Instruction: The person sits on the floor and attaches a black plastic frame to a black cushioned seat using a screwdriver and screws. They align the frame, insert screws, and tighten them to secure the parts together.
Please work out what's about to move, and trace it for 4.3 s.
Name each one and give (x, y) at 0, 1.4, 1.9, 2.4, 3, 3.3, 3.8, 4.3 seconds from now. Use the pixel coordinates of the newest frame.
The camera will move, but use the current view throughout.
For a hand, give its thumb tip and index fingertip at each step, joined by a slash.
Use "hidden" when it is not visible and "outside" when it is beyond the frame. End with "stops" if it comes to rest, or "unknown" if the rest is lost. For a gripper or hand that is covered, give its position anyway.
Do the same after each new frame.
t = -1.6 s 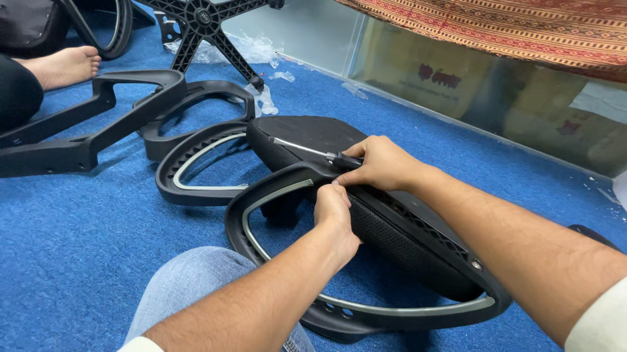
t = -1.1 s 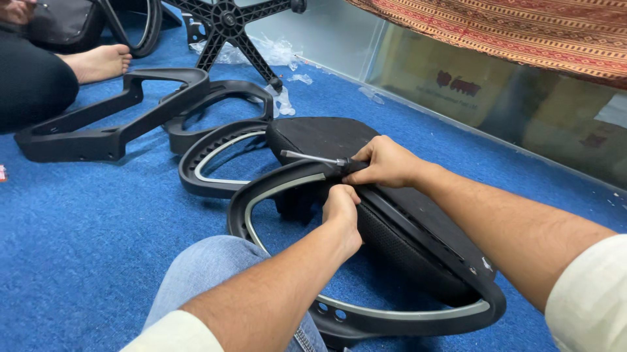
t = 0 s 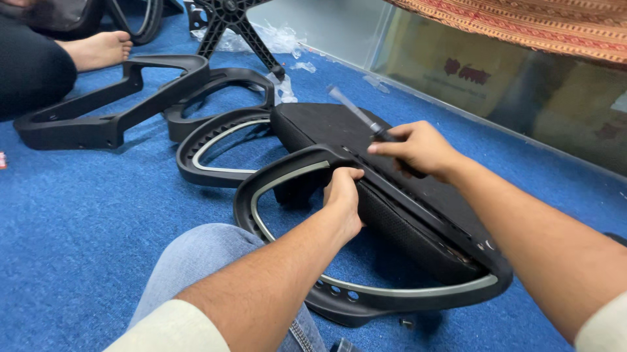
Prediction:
black-handled screwdriver: (378, 131) (486, 241) (481, 251) (472, 255) (536, 288) (493, 303) (499, 289) (508, 292)
black armrest frame with silver trim: (377, 188) (385, 193) (382, 195) (378, 196) (382, 197) (385, 195) (368, 191) (358, 192)
black cushioned seat: (377, 171) (378, 171) (380, 169) (382, 170) (389, 171) (396, 171) (393, 168) (384, 167)
left hand: (360, 168)/(365, 174) (382, 174)/(344, 191) (379, 176)/(347, 187) (375, 176)/(350, 187) (379, 174)/(372, 180) (378, 172)/(371, 179) (444, 224)/(397, 241) (432, 229)/(397, 236)
right hand: (376, 153)/(382, 158) (473, 262)/(477, 257) (469, 268)/(473, 265) (465, 272)/(468, 260) (525, 264)/(506, 279) (492, 255)/(471, 276) (477, 254)/(469, 274) (508, 298)/(495, 303)

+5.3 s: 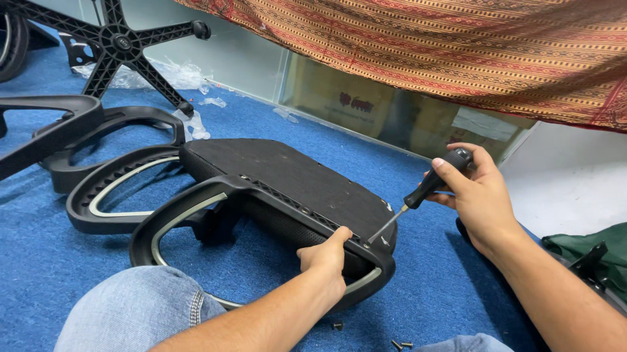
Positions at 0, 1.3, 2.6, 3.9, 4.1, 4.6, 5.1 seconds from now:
black-handled screwdriver: (416, 198) (402, 190) (403, 198) (399, 195) (393, 190) (391, 190) (386, 186)
right hand: (439, 162)/(445, 149) (431, 144)/(419, 137) (435, 144)/(424, 160) (414, 139)/(417, 147) (405, 132)/(406, 145) (399, 138)/(405, 148) (386, 133)/(393, 144)

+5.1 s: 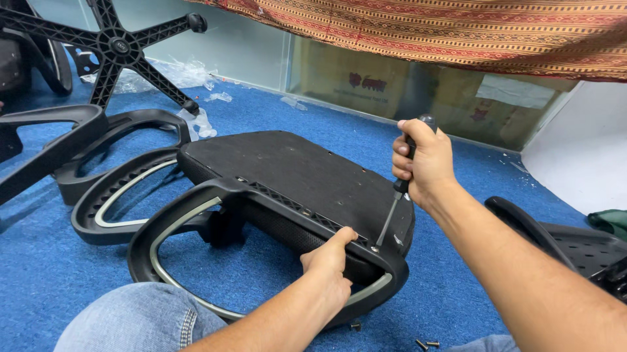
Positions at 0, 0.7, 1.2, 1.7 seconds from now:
right hand: (400, 122)/(409, 134) (417, 121)/(416, 137) (433, 193)/(410, 165) (415, 190)/(438, 175)

